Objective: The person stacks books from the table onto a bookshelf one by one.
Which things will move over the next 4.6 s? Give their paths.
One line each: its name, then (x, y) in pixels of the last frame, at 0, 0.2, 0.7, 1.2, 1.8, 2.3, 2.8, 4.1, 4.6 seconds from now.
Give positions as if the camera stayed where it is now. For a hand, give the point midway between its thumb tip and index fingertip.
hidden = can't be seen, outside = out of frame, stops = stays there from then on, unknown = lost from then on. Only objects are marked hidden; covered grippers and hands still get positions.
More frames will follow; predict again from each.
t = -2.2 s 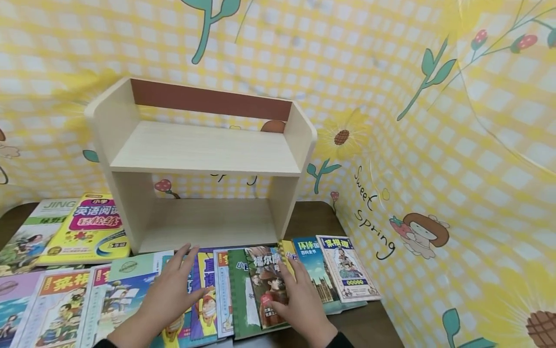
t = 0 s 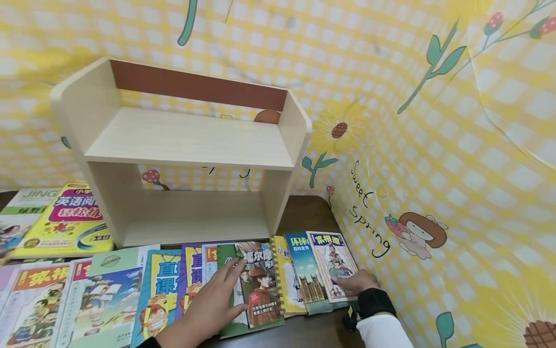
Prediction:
pale pink illustrated book with blue title banner: (334, 265) (333, 266) (330, 267) (331, 266) (344, 275) (343, 280) (288, 281) (198, 293) (203, 282)
left hand: (239, 280) (236, 280) (231, 283) (219, 284) (216, 285) (216, 285) (208, 280) (153, 256) (154, 260)
right hand: (335, 279) (334, 278) (331, 283) (337, 283) (355, 286) (359, 284) (311, 282) (234, 274) (239, 252)

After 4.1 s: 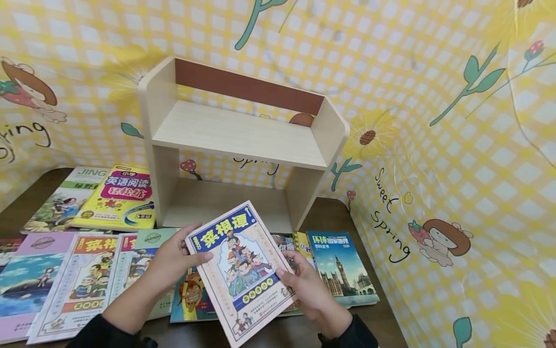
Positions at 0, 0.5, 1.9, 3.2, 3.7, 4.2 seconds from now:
pale pink illustrated book with blue title banner: (242, 270) (248, 260) (247, 169) (242, 148) (245, 143) hidden
left hand: (198, 235) (203, 237) (198, 173) (206, 160) (205, 149) unknown
right hand: (268, 258) (274, 240) (285, 183) (273, 162) (269, 154) unknown

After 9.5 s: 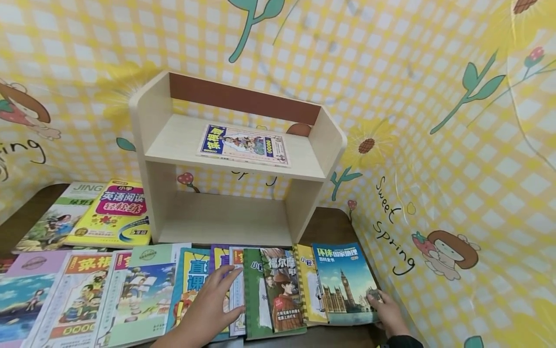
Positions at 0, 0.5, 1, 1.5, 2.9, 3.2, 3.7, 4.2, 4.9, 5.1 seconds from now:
blue geography book with Big Ben cover: (345, 281) (347, 281) (333, 284) (302, 295) (261, 293) (259, 287) (255, 273) (253, 246) (250, 232) (246, 222)
left hand: (237, 287) (235, 286) (231, 285) (224, 277) (214, 282) (212, 279) (207, 270) (200, 254) (193, 243) (190, 233)
right hand: (362, 291) (366, 292) (352, 287) (324, 287) (288, 269) (289, 256) (306, 248) (300, 250) (293, 250) (290, 246)

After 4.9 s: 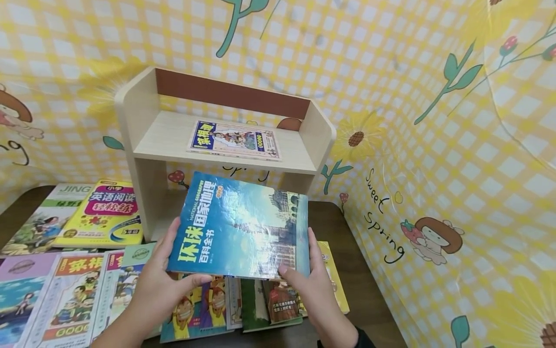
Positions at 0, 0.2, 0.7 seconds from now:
blue geography book with Big Ben cover: (243, 225) (239, 216) (232, 166)
left hand: (187, 238) (182, 229) (183, 173)
right hand: (286, 241) (283, 237) (274, 180)

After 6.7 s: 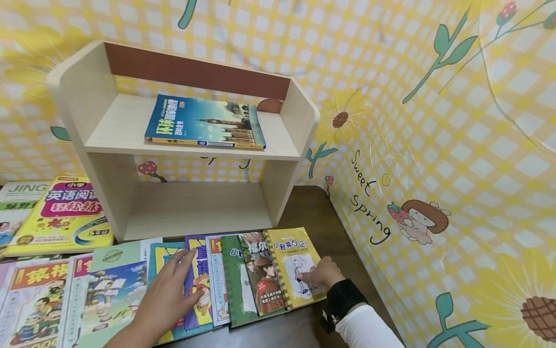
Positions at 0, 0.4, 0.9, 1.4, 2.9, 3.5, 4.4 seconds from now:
yellow Wimpy Kid diary book: (296, 266) (295, 267) (298, 267) (297, 266) (227, 283) (218, 256) (200, 239)
left hand: (194, 270) (192, 271) (188, 271) (189, 273) (177, 273) (167, 260) (157, 246)
right hand: (301, 271) (298, 274) (303, 271) (306, 263) (243, 255) (259, 222) (236, 238)

